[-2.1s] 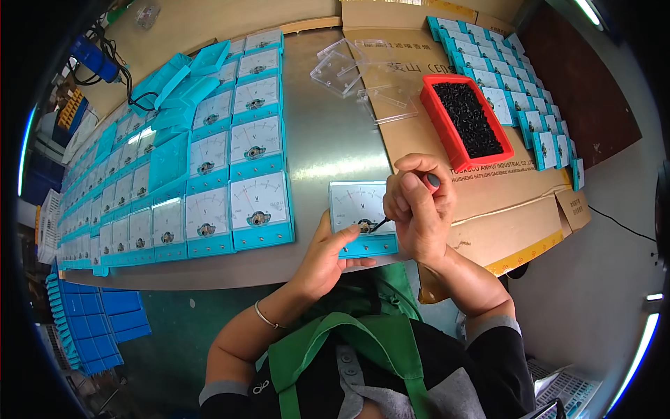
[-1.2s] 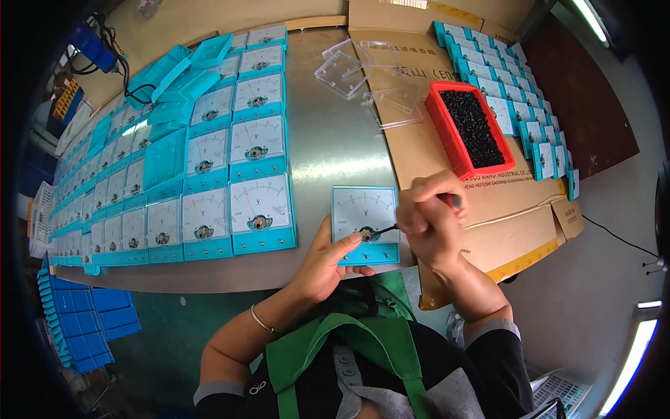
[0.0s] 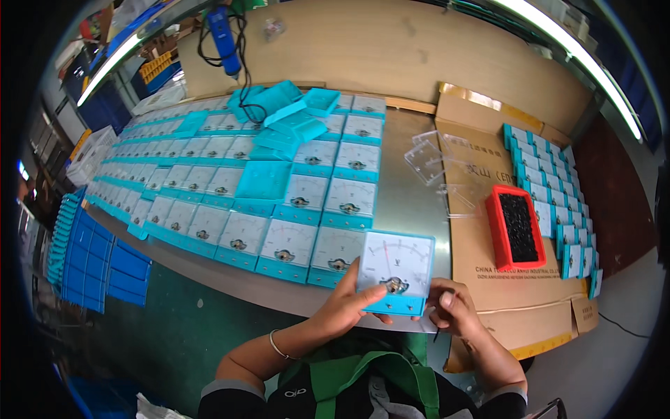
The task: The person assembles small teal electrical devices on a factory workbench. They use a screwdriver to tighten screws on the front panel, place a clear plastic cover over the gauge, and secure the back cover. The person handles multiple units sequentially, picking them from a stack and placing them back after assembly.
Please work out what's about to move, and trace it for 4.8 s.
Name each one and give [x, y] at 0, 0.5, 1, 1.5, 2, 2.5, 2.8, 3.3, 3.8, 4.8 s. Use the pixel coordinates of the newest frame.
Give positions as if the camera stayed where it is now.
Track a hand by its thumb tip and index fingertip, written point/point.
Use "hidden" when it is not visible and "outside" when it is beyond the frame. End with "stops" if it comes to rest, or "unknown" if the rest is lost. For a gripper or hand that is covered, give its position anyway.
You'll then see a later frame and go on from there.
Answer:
red-handled screwdriver: [442, 312] [321, 212] [471, 240] [431, 258] [432, 268] [432, 283] [488, 250] [514, 219] [531, 197] [526, 260]
teal voltmeter: [395, 272] [274, 269] [299, 291] [359, 284] [366, 280] [400, 260] [447, 242] [391, 144] [393, 132] [401, 127]
teal voltmeter: [542, 219] [542, 219] [542, 219] [542, 219] [542, 219] [542, 219] [542, 219] [542, 219] [529, 218] [492, 217]
teal back cover: [263, 181] [263, 181] [414, 217] [416, 243] [399, 268] [414, 253] [451, 248] [402, 150] [397, 144] [400, 140]
left hand: [382, 287]/[384, 257] [265, 282]/[256, 224] [276, 305]/[294, 244] [350, 285]/[355, 235] [366, 288]/[357, 231] [405, 298]/[385, 221] [431, 287]/[454, 233] [362, 160]/[383, 129] [382, 151]/[390, 125] [422, 247]/[438, 247]
right hand: [438, 298]/[418, 288] [300, 227]/[300, 211] [450, 224]/[449, 232] [409, 276]/[426, 232] [410, 296]/[397, 250] [403, 310]/[419, 238] [467, 243]/[463, 223] [400, 173]/[399, 154] [520, 191]/[525, 175] [512, 252]/[516, 238]

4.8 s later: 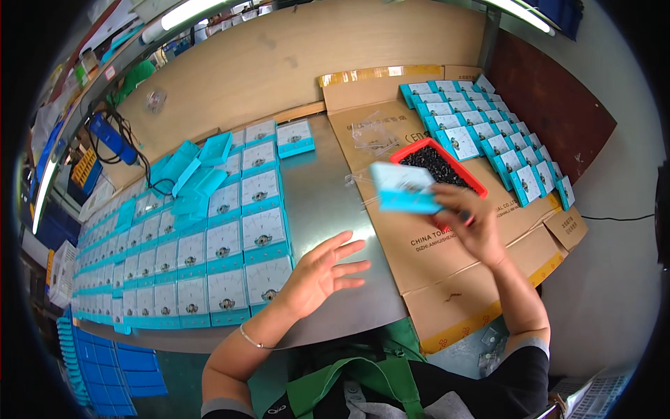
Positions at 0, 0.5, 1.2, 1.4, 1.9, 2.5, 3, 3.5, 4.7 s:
red-handled screwdriver: [461, 217] [367, 250] [374, 266] [388, 210] [394, 231] [439, 192] [446, 192] [391, 269] [361, 322]
teal voltmeter: [405, 189] [334, 275] [359, 296] [351, 300] [358, 313] [363, 307] [366, 321] [364, 329] [375, 351]
clear plastic cover: hidden [372, 184] [372, 184] [372, 184] [339, 240] [335, 281] stops
left hand: [331, 251]/[354, 243] [330, 287]/[337, 271] [358, 312]/[360, 298] [351, 314]/[354, 300] [352, 334]/[356, 315] [358, 325]/[359, 284] [357, 338]/[364, 307] [353, 347]/[360, 321] [348, 368]/[364, 350]
right hand: [440, 215]/[438, 200] [373, 234]/[368, 227] [380, 239]/[359, 238] [369, 217]/[370, 201] [345, 255]/[349, 228] [436, 188]/[434, 184] [443, 191]/[443, 190] [381, 272]/[373, 267] [358, 323]/[351, 317]

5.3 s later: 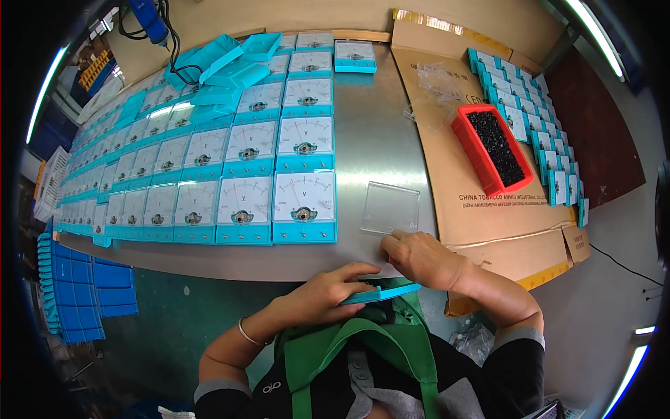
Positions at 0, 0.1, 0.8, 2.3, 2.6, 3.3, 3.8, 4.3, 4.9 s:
red-handled screwdriver: [399, 258] [401, 256] [410, 245] [434, 228] [428, 237] [427, 244] [426, 258] [428, 235] [432, 226]
teal voltmeter: [379, 293] [377, 291] [395, 289] [392, 287] [393, 286] [394, 288] [390, 290] [391, 287] [331, 242]
left hand: [359, 309]/[374, 290] [358, 308]/[370, 289] [379, 304]/[399, 284] [379, 303]/[394, 278] [378, 302]/[395, 277] [377, 303]/[397, 281] [378, 303]/[398, 279] [376, 302]/[393, 278] [329, 266]/[333, 242]
right hand: [394, 262]/[393, 255] [396, 257]/[396, 252] [401, 248]/[400, 240] [424, 219]/[419, 216] [419, 233]/[411, 229] [414, 249]/[411, 251] [405, 270]/[401, 271] [419, 217]/[412, 213] [406, 236]/[399, 201]

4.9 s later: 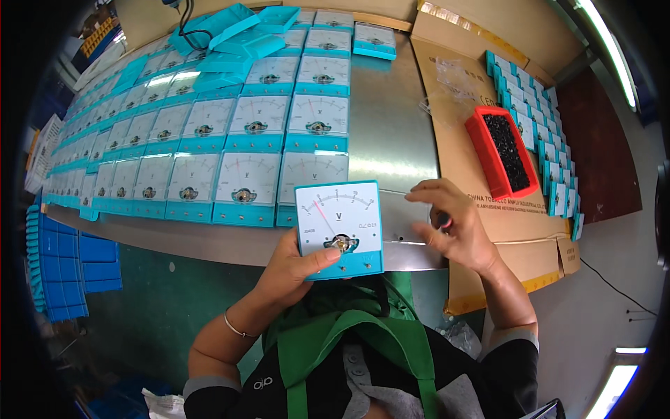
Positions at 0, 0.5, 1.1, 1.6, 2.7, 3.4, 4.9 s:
red-handled screwdriver: [444, 223] [469, 218] [429, 229] [428, 241] hidden [352, 189] hidden
teal voltmeter: [339, 229] [390, 224] [387, 231] [391, 227] [412, 223] [270, 157] [271, 207]
clear plastic cover: [404, 217] [428, 188] [384, 216] [383, 214] [404, 209] [259, 158] hidden
left hand: [336, 254]/[339, 229] [376, 242]/[376, 220] [331, 209]/[371, 216] [369, 241]/[372, 216] [384, 232]/[395, 221] [301, 190]/[248, 127] [229, 208]/[295, 161]
right hand: [417, 230]/[413, 194] [437, 236]/[446, 182] [399, 255]/[395, 209] [407, 244]/[405, 204] [391, 248]/[387, 238] [314, 211]/[332, 193] [353, 65]/[339, 40]

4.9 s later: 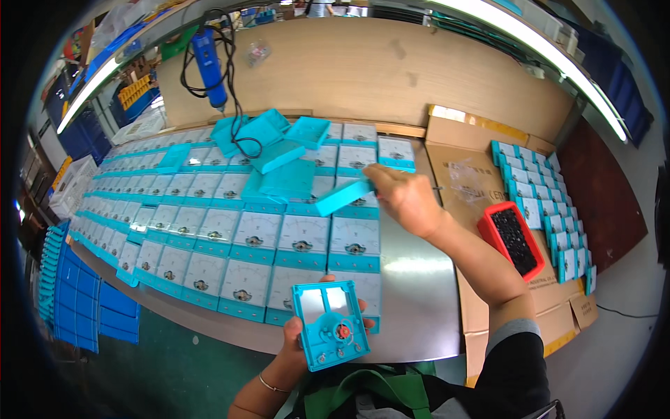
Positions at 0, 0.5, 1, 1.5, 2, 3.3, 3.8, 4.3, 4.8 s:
red-handled screwdriver: hidden [443, 280] [448, 336] [458, 322] [469, 307] hidden [479, 278] [475, 287] [487, 298]
teal voltmeter: [330, 324] [393, 326] [392, 316] [392, 322] [428, 299] [400, 169] stops
teal voltmeter: [531, 213] [531, 213] [531, 213] [531, 213] [531, 213] [528, 205] [450, 261] [427, 303] [443, 310]
teal back cover: [344, 196] [427, 262] [422, 294] [415, 306] [438, 287] [404, 181] [400, 186] stops
clear plastic cover: hidden [378, 318] [377, 313] [380, 314] [421, 300] [398, 165] stops
left hand: [292, 320]/[337, 279] [389, 329]/[390, 280] [400, 327]/[373, 265] [402, 335]/[375, 272] [437, 326]/[418, 259] [399, 199]/[415, 164] [440, 264]/[444, 259] [421, 311]/[423, 301] [437, 320]/[437, 307]
right hand: [380, 193]/[369, 172] [431, 292]/[436, 254] [441, 319]/[411, 282] [425, 346]/[410, 281] [444, 338]/[453, 274] [524, 218]/[530, 215] [468, 287]/[471, 271] [490, 273]/[481, 264] [496, 290]/[488, 281]

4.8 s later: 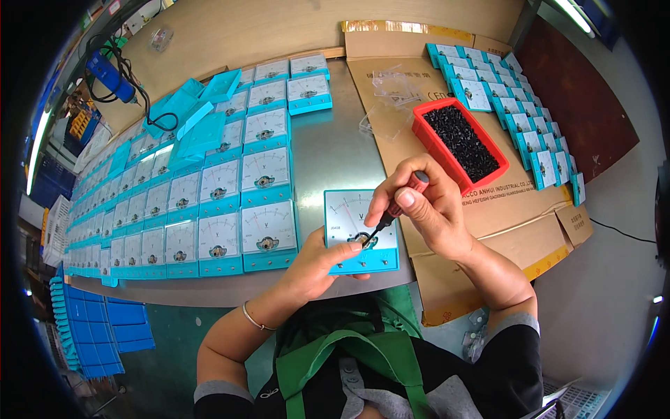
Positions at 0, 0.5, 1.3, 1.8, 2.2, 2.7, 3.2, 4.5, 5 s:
red-handled screwdriver: [396, 206] [423, 170] [421, 184] [433, 201] [440, 205] [448, 210] [456, 215] [468, 187] [465, 196]
teal voltmeter: [360, 230] [371, 239] [353, 257] [357, 256] stops
clear plastic cover: [385, 123] [385, 123] [385, 172] [434, 186] [435, 200] stops
left hand: [359, 244]/[364, 228] [367, 253]/[371, 240] [355, 278]/[362, 260] [354, 276]/[358, 254] [358, 272]/[360, 251] stops
right hand: [404, 193]/[395, 184] [425, 136]/[426, 135] [415, 189]/[400, 174] [419, 204]/[418, 179] [490, 148]/[490, 146] [479, 149]/[481, 147] [444, 218]/[443, 213] [467, 160]/[459, 151] [459, 173]/[457, 169]

